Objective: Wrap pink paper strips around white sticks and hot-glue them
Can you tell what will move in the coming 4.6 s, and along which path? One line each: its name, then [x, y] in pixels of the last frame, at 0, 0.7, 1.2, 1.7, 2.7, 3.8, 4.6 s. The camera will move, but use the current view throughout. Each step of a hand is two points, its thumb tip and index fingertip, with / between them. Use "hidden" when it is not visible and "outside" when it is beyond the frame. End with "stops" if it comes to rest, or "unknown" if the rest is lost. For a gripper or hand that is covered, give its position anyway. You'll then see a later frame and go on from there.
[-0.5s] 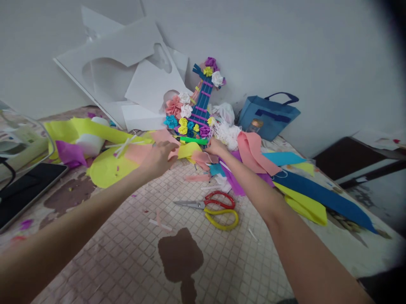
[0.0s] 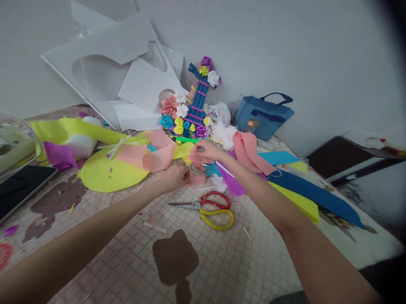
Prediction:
scissors with red and yellow handles: [207, 209] [207, 209] [212, 210] [235, 179] [235, 184] stops
short white stick: [155, 227] [155, 227] [155, 227] [155, 227] hidden [165, 226] [169, 215]
small pink paper rectangle: [198, 160] [191, 170] [179, 180] stops
short pink paper strip: [195, 180] [176, 187] [172, 190] [172, 190] [178, 179] [171, 196] [171, 196]
thin pink paper strip: [154, 220] [154, 220] [154, 220] [154, 220] [157, 227] [164, 230] [166, 228]
left hand: [187, 179]/[188, 180] [171, 185]/[169, 184] [187, 163]/[191, 159] [186, 164]/[185, 163] [158, 217]/[159, 215] [145, 235]/[150, 228] [156, 219]/[154, 220]
right hand: [197, 152]/[198, 151] [199, 167]/[199, 164] [224, 215]/[219, 204] [239, 183]/[244, 179] [191, 180]/[188, 180] [180, 224]/[181, 222] [182, 216]/[181, 217]

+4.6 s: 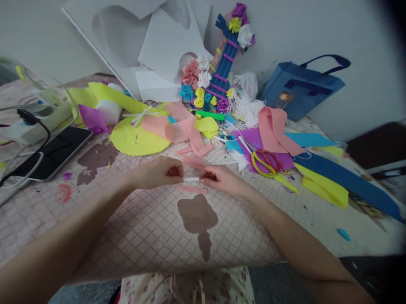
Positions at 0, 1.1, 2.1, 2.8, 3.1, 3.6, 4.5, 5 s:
short white stick: [191, 180] [192, 190] [183, 166] [175, 149] [171, 143] [180, 147] [199, 188] [202, 189]
small pink paper rectangle: [202, 149] [202, 149] [202, 149] [188, 145] [185, 139] [201, 175] [204, 191] [204, 191]
thin pink paper strip: [189, 189] [192, 192] [174, 173] [172, 161] stops
left hand: [180, 180]/[178, 182] [188, 191]/[182, 189] [175, 167]/[172, 169] [167, 153]/[170, 154] [165, 148]/[168, 149] [177, 156]/[175, 157] [194, 186]/[194, 190] [194, 188]/[191, 189]
right hand: [203, 182]/[202, 183] [201, 189]/[200, 190] [211, 167]/[213, 169] [196, 146]/[190, 144] [189, 141]/[186, 142] [204, 178]/[210, 180] [205, 188]/[197, 181] [211, 187]/[207, 184]

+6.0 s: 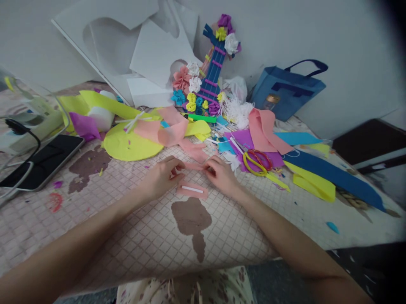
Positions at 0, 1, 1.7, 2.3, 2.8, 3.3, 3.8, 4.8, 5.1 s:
left hand: [180, 175]/[183, 170] [188, 189]/[184, 189] [187, 188]/[185, 191] [188, 184]/[186, 183] [189, 193]/[194, 183] [186, 194]/[188, 191] [185, 194]/[185, 192] [188, 198]/[193, 191] [186, 192]/[190, 192]
right hand: [205, 171]/[204, 171] [202, 191]/[201, 191] [204, 190]/[201, 190] [202, 196]/[200, 191] [202, 191]/[200, 190] [203, 192]/[201, 190] [202, 194]/[201, 192] stops

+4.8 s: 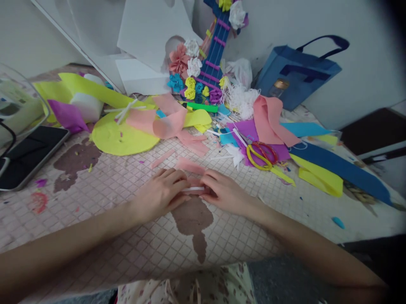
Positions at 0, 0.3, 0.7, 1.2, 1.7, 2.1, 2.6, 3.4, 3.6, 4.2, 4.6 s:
left hand: [188, 195]/[193, 188] [185, 189]/[189, 189] [188, 189]/[190, 191] [187, 190]/[191, 191] [187, 196]/[190, 193] [187, 190]/[189, 193] [187, 187]/[189, 190] [187, 184]/[189, 187] [186, 185]/[189, 186] [191, 189]/[191, 190] [190, 188]/[188, 188]
right hand: [204, 194]/[202, 190] [203, 193]/[201, 190] [203, 195]/[202, 192] [202, 203]/[200, 193] [205, 192]/[203, 195] [205, 190]/[204, 194] [206, 189]/[205, 193] [203, 191]/[205, 195] stops

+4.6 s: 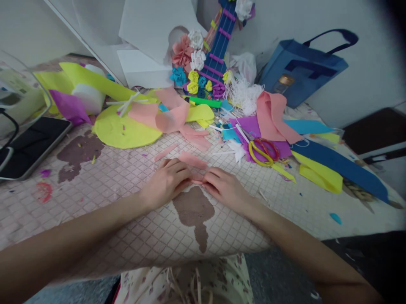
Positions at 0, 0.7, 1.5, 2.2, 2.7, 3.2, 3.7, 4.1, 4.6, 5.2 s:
small pink paper rectangle: [198, 180] [198, 180] [198, 180] [205, 186] [204, 187] [202, 185] [195, 176] [196, 179] [192, 160] [188, 163]
left hand: [192, 181]/[190, 182] [190, 180]/[189, 181] [189, 180]/[189, 181] [186, 186]/[196, 188] [189, 188]/[197, 189] [193, 184]/[198, 183] [192, 176]/[191, 169] [191, 175]/[188, 176] [200, 163]/[196, 167] [196, 165]/[191, 169]
right hand: [203, 184]/[204, 186] [205, 183]/[206, 186] [205, 183]/[206, 186] [208, 179]/[206, 183] [205, 187]/[206, 190] [203, 191]/[203, 189] [206, 184]/[201, 184] [205, 183]/[201, 184] [201, 165]/[198, 171] [196, 172]/[198, 176]

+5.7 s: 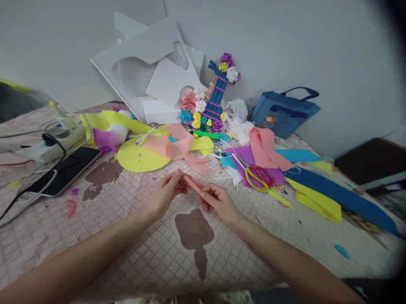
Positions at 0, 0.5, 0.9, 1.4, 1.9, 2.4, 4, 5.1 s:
small pink paper rectangle: [193, 185] [194, 189] [192, 186] [195, 190] [191, 186] [194, 189] [196, 194] [193, 195]
left hand: [185, 173]/[191, 182] [193, 184]/[191, 188] [197, 188]/[193, 191] [194, 186]/[191, 188] [196, 189]/[193, 192] [202, 195]/[197, 195] [194, 198]/[191, 189] unknown
right hand: [201, 192]/[202, 197] [209, 185]/[198, 194] [198, 197]/[202, 200] [199, 197]/[201, 200] [201, 195]/[201, 201] [198, 199]/[201, 201] [202, 194]/[203, 201] [202, 194]/[204, 201]

